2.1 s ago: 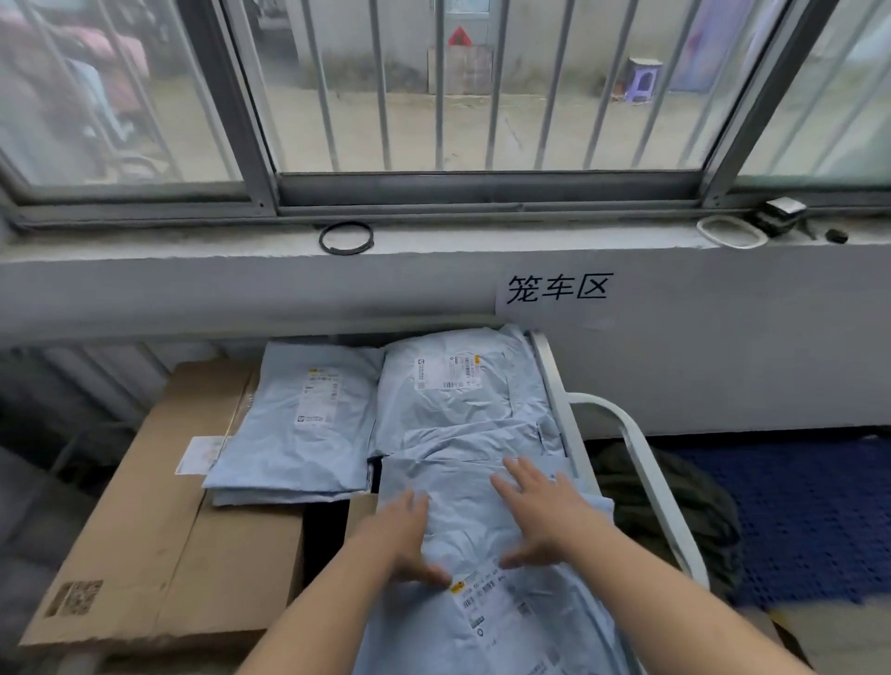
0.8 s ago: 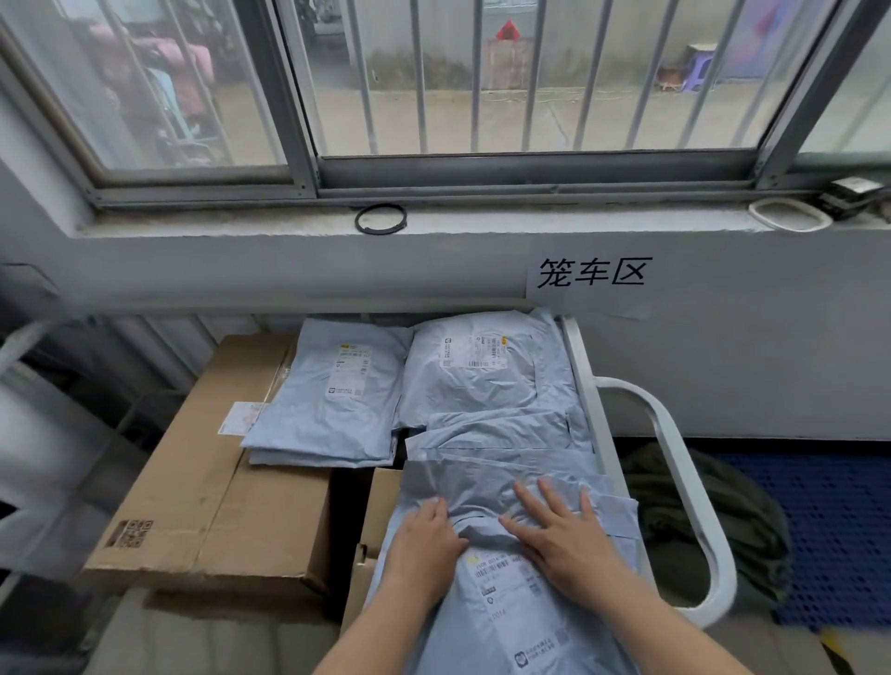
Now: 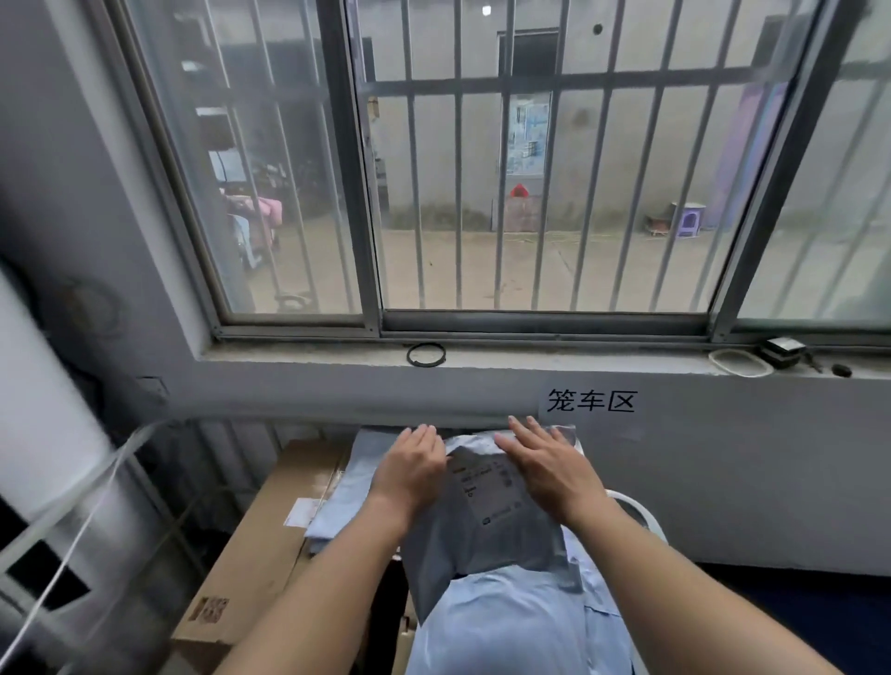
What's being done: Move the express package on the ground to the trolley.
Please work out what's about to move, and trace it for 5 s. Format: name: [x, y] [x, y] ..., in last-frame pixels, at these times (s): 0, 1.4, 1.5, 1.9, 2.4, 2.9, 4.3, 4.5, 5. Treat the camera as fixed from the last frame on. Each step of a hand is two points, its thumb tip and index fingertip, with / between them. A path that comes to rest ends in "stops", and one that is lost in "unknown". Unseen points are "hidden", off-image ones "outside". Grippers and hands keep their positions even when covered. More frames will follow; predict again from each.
grey-blue mailer bag with slanted label: [487, 512] [280, 459] [277, 456] [246, 450] [298, 468] [374, 479] stops
left hand: [432, 468]/[424, 473] [257, 389]/[260, 373] [240, 387]/[251, 379] [212, 387]/[222, 376] [271, 416]/[278, 423] [351, 433]/[354, 410] [376, 506]/[379, 474] stops
right hand: [527, 454]/[493, 427] [315, 406]/[315, 372] [305, 400]/[303, 369] [272, 401]/[265, 372] [328, 433]/[320, 411] [386, 452]/[397, 424] [383, 478]/[394, 458] stops

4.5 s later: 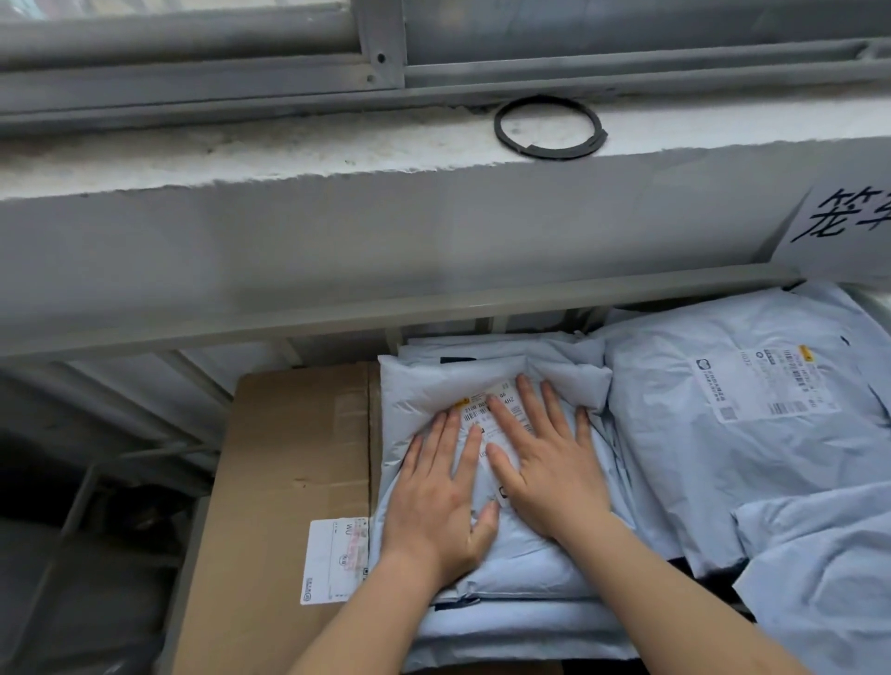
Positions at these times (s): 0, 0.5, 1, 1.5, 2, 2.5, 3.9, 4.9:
left hand: [491, 503]/[471, 428] [490, 506]/[472, 432] [487, 483]/[469, 407] [403, 311]/[360, 263] unknown
right hand: [495, 445]/[495, 389] [495, 448]/[493, 391] [523, 472]/[513, 429] [882, 463]/[806, 355] unknown

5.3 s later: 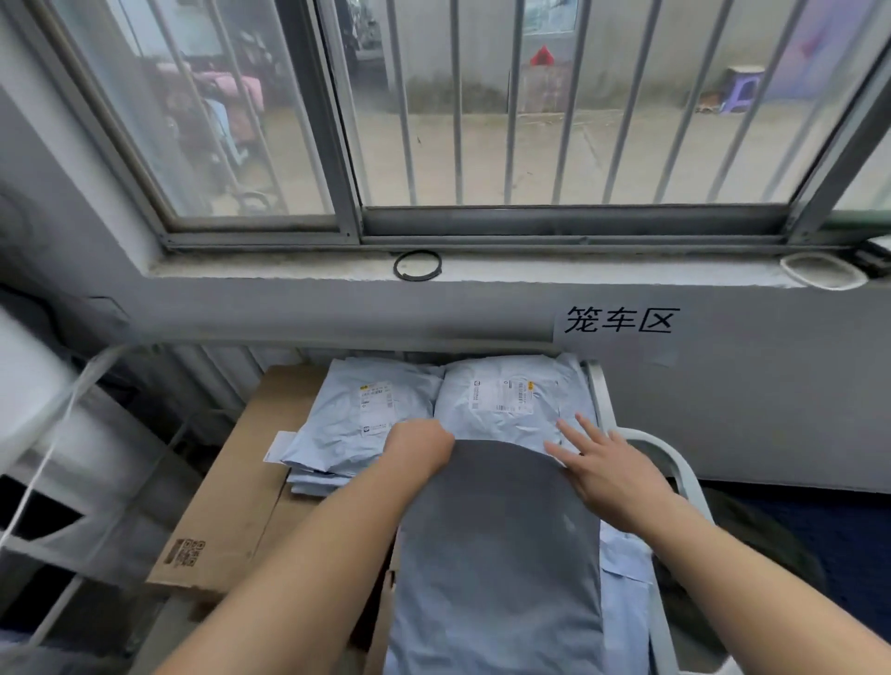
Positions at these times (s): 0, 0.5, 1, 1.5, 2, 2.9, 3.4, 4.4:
flat grey-blue mailer bag: [498, 554] [458, 398] [352, 444] [273, 404] [303, 384] [362, 416] stops
left hand: [427, 439]/[432, 440] [327, 330]/[346, 325] [242, 352]/[264, 344] [166, 336]/[203, 307] [211, 321]/[232, 318] [302, 434]/[330, 412] [362, 436]/[362, 399] [362, 444]/[359, 410]
right hand: [563, 462]/[546, 444] [560, 361]/[539, 365] [455, 371]/[444, 373] [335, 371]/[328, 360] [369, 339]/[359, 339] [418, 434]/[421, 439] [391, 402]/[413, 392] [384, 401]/[410, 386]

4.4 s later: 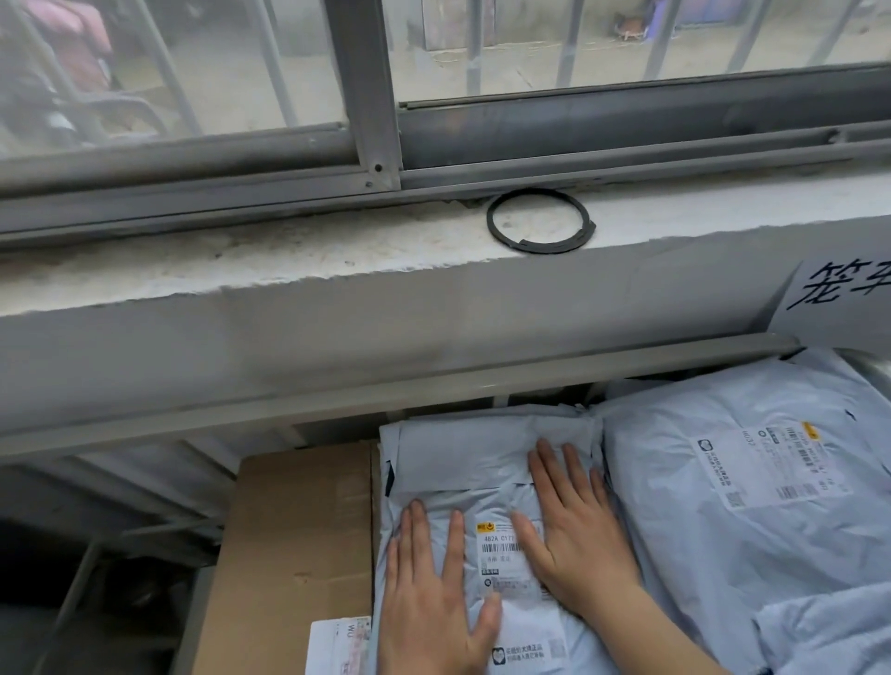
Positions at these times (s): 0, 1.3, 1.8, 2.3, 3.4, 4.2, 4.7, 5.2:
left hand: [491, 604]/[449, 522] [488, 609]/[448, 529] outside unknown
right hand: [513, 507]/[536, 455] [546, 566]/[552, 506] outside unknown

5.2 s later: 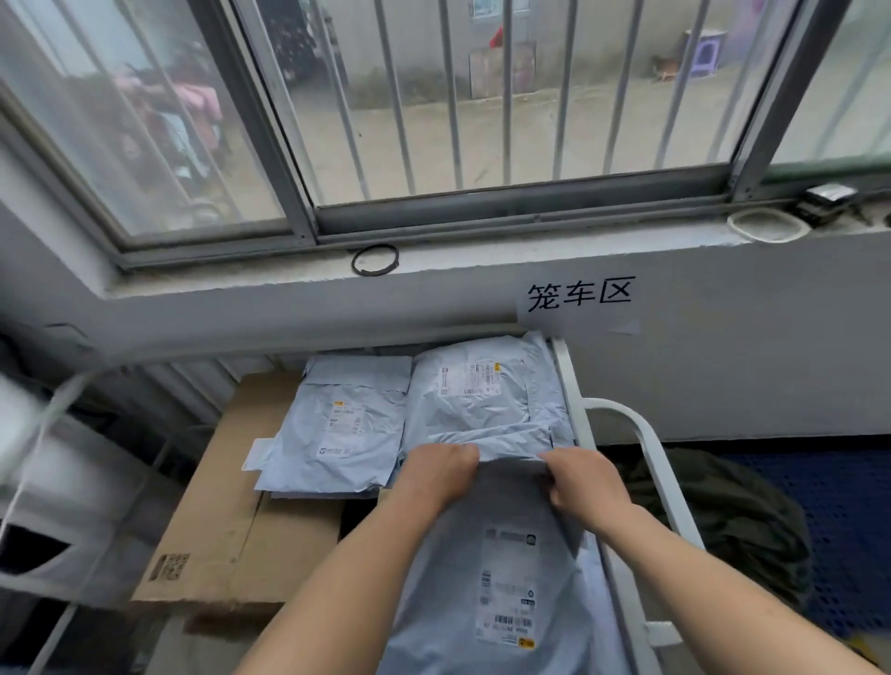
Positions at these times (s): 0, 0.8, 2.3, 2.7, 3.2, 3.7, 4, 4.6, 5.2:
long grey-blue mailer bag: [498, 568] [324, 418] [302, 417] [336, 425] stops
left hand: [455, 455]/[457, 449] [275, 337]/[293, 300] [266, 332]/[270, 338] [319, 375]/[324, 348] [342, 398]/[343, 371] [352, 394]/[353, 377] [352, 395]/[349, 379] [351, 391]/[346, 367] [365, 408]/[361, 373]
right hand: [552, 478]/[548, 474] [417, 345]/[415, 347] [353, 340]/[352, 343] [370, 370]/[371, 348] [373, 408]/[376, 380] [348, 413]/[363, 391] [348, 415]/[362, 392] [344, 407]/[360, 385] [477, 424]/[467, 380]

